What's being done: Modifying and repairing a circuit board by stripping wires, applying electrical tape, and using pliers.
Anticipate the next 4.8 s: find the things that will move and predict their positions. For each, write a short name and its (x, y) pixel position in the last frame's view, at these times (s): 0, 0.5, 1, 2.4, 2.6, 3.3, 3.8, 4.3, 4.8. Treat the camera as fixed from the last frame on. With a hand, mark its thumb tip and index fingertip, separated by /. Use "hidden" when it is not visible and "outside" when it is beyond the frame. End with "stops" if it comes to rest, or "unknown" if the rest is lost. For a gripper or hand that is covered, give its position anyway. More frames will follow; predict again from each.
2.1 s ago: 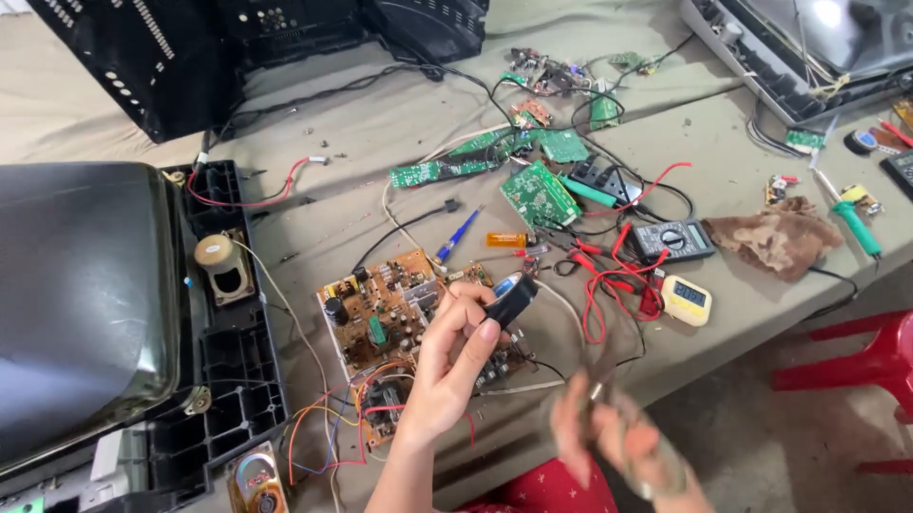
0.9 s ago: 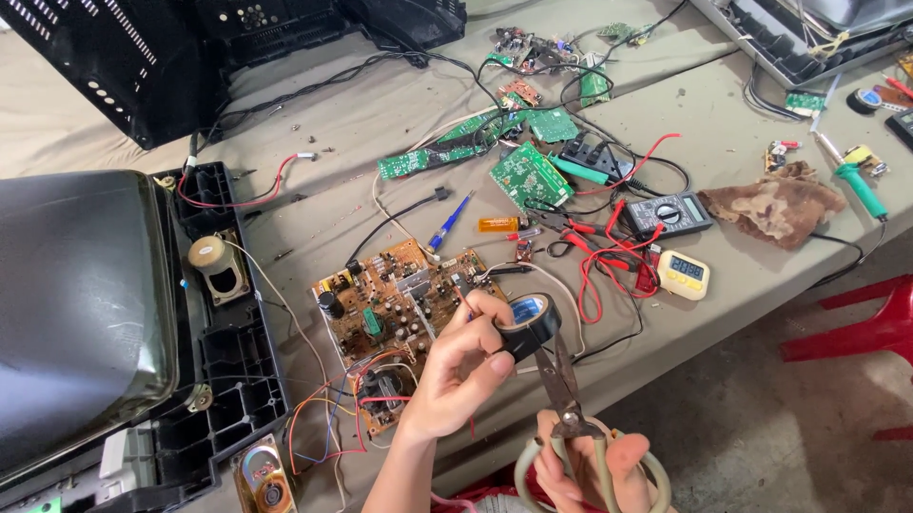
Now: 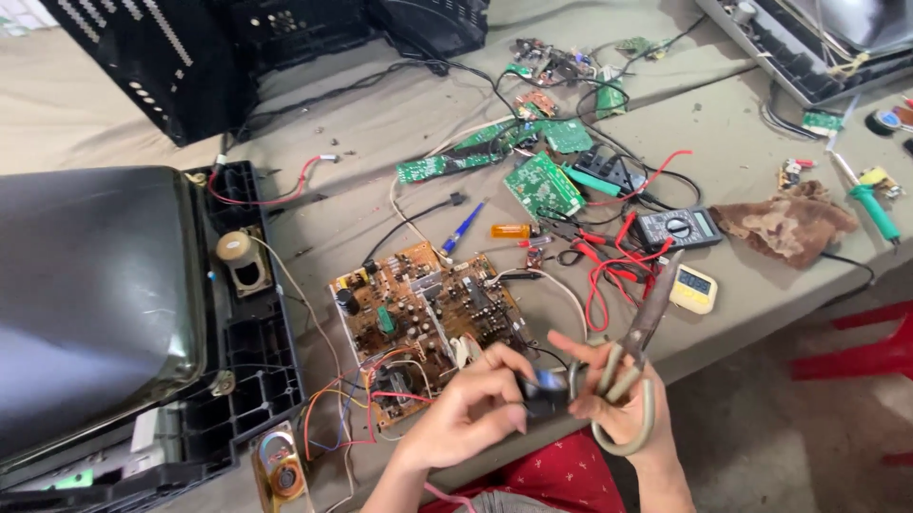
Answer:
roll of black electrical tape: (546, 389) (573, 318) (571, 284) stops
scissors with pale gray handles: (629, 353) (627, 311) (558, 272) (557, 339) (548, 343) (530, 340) stops
short strip of black tape: hidden (523, 373) (509, 316) (500, 385) (494, 376) stops
left hand: (522, 419)/(518, 428) (515, 382)/(509, 395) (502, 328)/(502, 337) (476, 401)/(473, 363) (478, 403)/(470, 362) (485, 395)/(473, 359) stops
right hand: (568, 410)/(595, 379) (583, 340)/(599, 319) (553, 281)/(531, 296) (525, 395)/(532, 383) (513, 390)/(522, 378) (496, 381)/(507, 379) (500, 383)/(513, 381) stops

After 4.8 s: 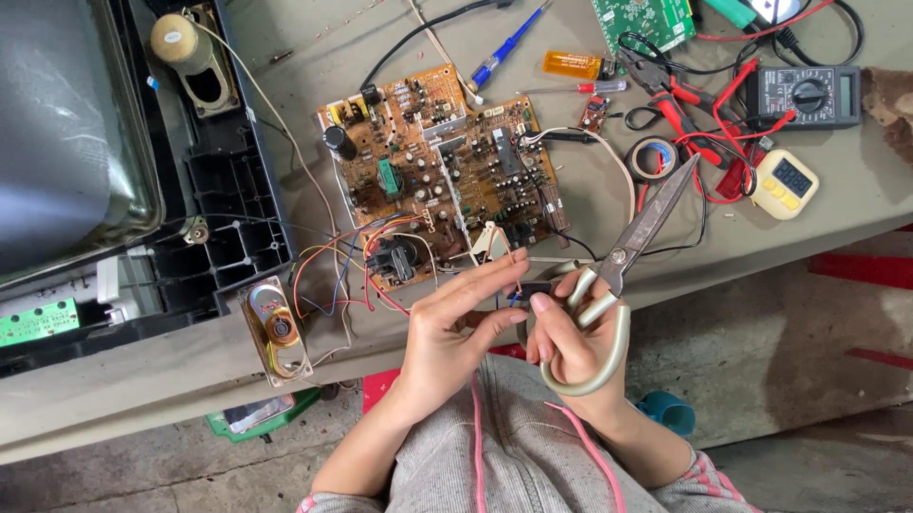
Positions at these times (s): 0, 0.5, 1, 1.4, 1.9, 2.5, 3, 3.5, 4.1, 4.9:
scissors with pale gray handles: (609, 272) (599, 274) (605, 272) (628, 279) (627, 199) (605, 168) stops
short strip of black tape: (534, 291) (530, 304) (527, 297) (529, 322) (519, 361) (535, 385) (522, 414) (518, 414) (528, 395) (543, 418)
blue and orange wires with white switch: (515, 292) (514, 298) (516, 295) (520, 312) (508, 343) (528, 377) (514, 396) (514, 393) (522, 377) (512, 360)
left hand: (526, 307)/(522, 262) (519, 316)/(506, 252) (509, 311)/(512, 295) (515, 330)/(516, 321) (494, 351)/(502, 346) (516, 383)/(525, 371) (493, 421)/(504, 363) (491, 419)/(503, 362) (521, 391)/(527, 379) (527, 413)/(536, 416)
right hand: (544, 296)/(557, 295) (538, 308)/(552, 299) (536, 301)/(554, 292) (553, 324)/(582, 292) (615, 217)/(641, 201) (556, 399)/(541, 363) (545, 408)/(540, 402) (548, 412)/(532, 395) (555, 392)/(551, 389) (553, 409)/(551, 399)

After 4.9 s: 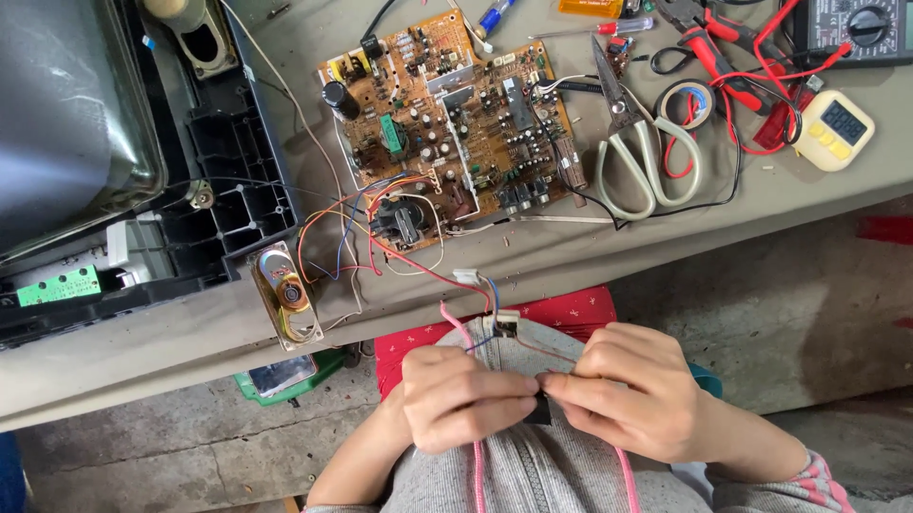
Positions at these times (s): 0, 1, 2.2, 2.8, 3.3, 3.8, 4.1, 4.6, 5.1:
short strip of black tape: (539, 405) (533, 365) (530, 364) (530, 353) (525, 346) (527, 354) (526, 357) (528, 352) (529, 347)
blue and orange wires with white switch: (508, 342) (520, 355) (503, 357) (524, 352) (519, 344) stops
left hand: (522, 399)/(531, 403) (522, 373)/(510, 362) (525, 386)/(533, 381) (514, 347)/(513, 338) (508, 354)/(524, 337) (508, 352)/(514, 324) (511, 354)/(515, 338) stops
right hand: (551, 394)/(548, 385) (546, 371)/(548, 367) (561, 380)/(562, 375) (548, 358)/(545, 348) (553, 359)/(553, 346) (549, 355)/(545, 345) (547, 354)/(547, 344) (548, 349)/(549, 343) (546, 346)/(544, 340)

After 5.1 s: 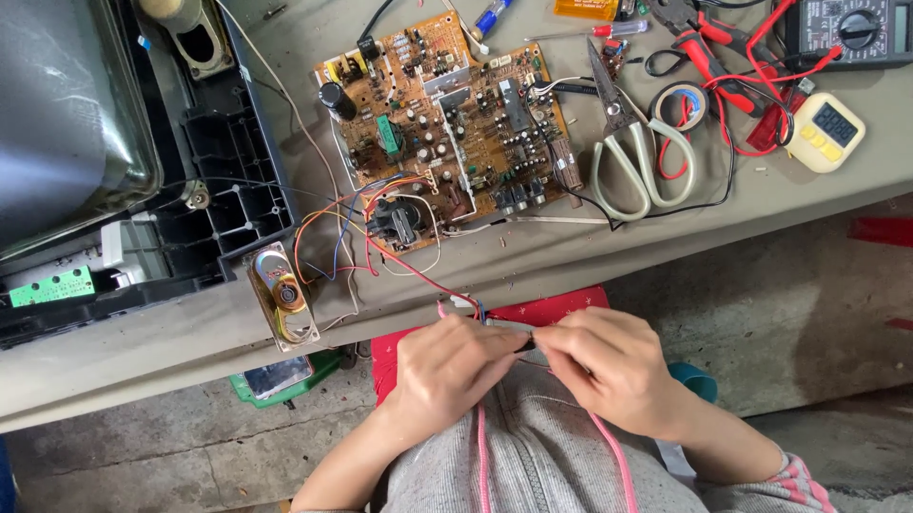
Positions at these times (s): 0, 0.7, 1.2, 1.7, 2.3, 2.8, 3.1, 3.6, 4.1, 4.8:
short strip of black tape: (526, 343) (522, 345) (519, 346) (519, 347) (537, 366) (535, 345) (537, 336) (535, 338) hidden hidden
blue and orange wires with white switch: (521, 339) (510, 363) (505, 340) (507, 340) (535, 357) (532, 342) (534, 335) (533, 335) (543, 337) (524, 314)
left hand: (511, 350)/(517, 339) (512, 373)/(498, 390) (501, 372)/(504, 369) (500, 359)/(517, 351) (526, 392)/(525, 390) (522, 341)/(539, 349) (542, 352)/(539, 332) (530, 345)/(532, 334) (521, 347)/(540, 382) (519, 348)/(526, 375)
right hand: (544, 343)/(541, 337) (532, 373)/(530, 384) (546, 348)/(544, 346) (542, 355)/(541, 356) (538, 367)/(535, 364) (562, 328)/(550, 329) (567, 324)/(555, 324) (561, 329)/(549, 327) (557, 341)/(541, 345) (578, 331)/(584, 307)

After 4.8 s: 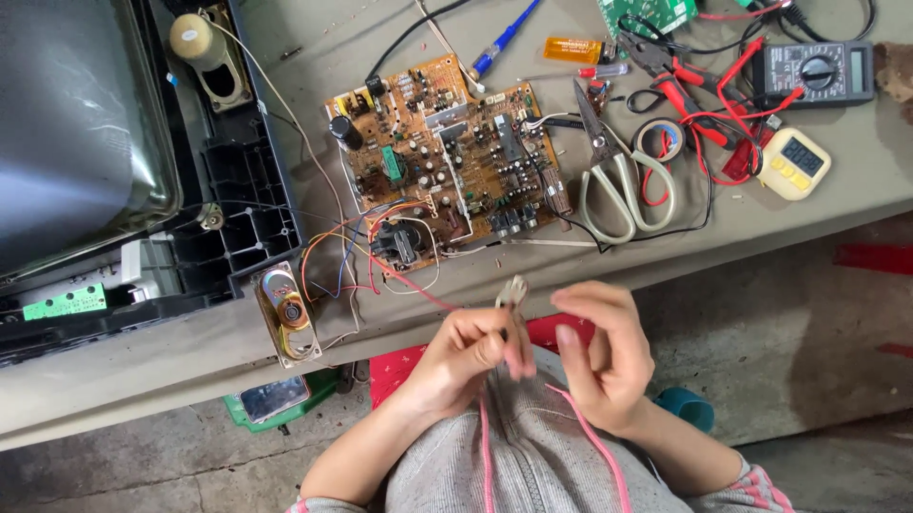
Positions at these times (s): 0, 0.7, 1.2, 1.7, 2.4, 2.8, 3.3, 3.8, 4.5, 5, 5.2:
short strip of black tape: hidden hidden hidden (606, 331) (527, 292) (474, 258) (433, 213) (463, 229) (531, 331) (569, 333) (564, 327)
blue and orange wires with white switch: (511, 311) (511, 361) (514, 354) (571, 349) (506, 344) (461, 323) (426, 295) (447, 314) (495, 404) (542, 387) (539, 385)
orange lighter: (578, 50) (578, 50) (578, 50) (578, 50) (578, 50) (578, 50) (590, 29) (595, 233) (592, 388) (566, 344) (555, 343)
left hand: (506, 340)/(514, 369) (514, 339)/(515, 385) (514, 371)/(526, 382) (543, 376)/(558, 370) (481, 384)/(484, 396) (455, 387)/(473, 381) (402, 338)/(433, 361) (454, 351)/(463, 356) (497, 458)/(494, 446) (530, 431)/(526, 431) (527, 428)/(523, 425)
right hand: (562, 329)/(565, 304) (531, 364)/(518, 349) (531, 347)/(532, 345) (633, 320)/(615, 319) (629, 269)/(635, 249) (610, 212)/(616, 187) (607, 44)/(610, 30) (614, 233)/(567, 222) (630, 395)/(570, 423) (583, 322)/(576, 384) (568, 321)/(565, 380)

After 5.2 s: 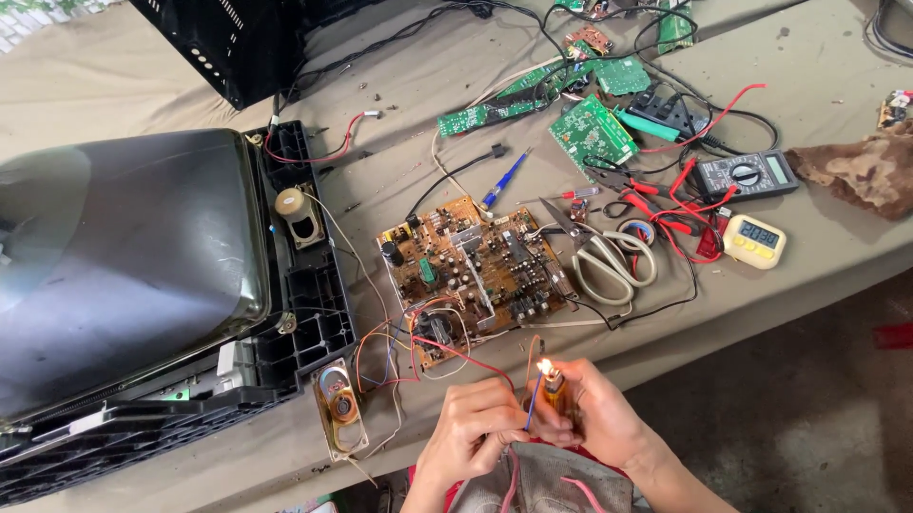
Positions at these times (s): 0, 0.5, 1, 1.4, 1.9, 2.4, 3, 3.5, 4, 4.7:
short strip of black tape: (541, 346) (545, 355) (555, 359) (552, 357) (547, 358) (569, 370) (556, 361) (546, 355) (553, 361) (554, 361)
blue and orange wires with white switch: (531, 395) (533, 397) (542, 398) (541, 397) (537, 395) (551, 396) (551, 393) (533, 389) (538, 394) (540, 395)
orange lighter: (553, 392) (563, 386) (565, 388) (562, 386) (577, 370) (603, 366) (591, 352) (595, 353) (564, 392) (569, 365)
left hand: (528, 433)/(524, 430) (520, 441)/(522, 438) (532, 446)/(530, 440) (527, 441)/(529, 437) (525, 438)/(527, 435) (531, 418)/(528, 409) (521, 423)/(531, 418) (506, 422)/(510, 418) (514, 428)/(516, 424) (517, 430)/(520, 423)
right hand: (557, 366)/(564, 416) (578, 346)/(572, 416) (566, 356)/(569, 413) (564, 361)/(567, 411) (588, 333)/(584, 396) (574, 393)/(588, 389) (564, 365)/(570, 372) (585, 358)/(558, 372) (561, 358)/(566, 407) (599, 326)/(556, 377)

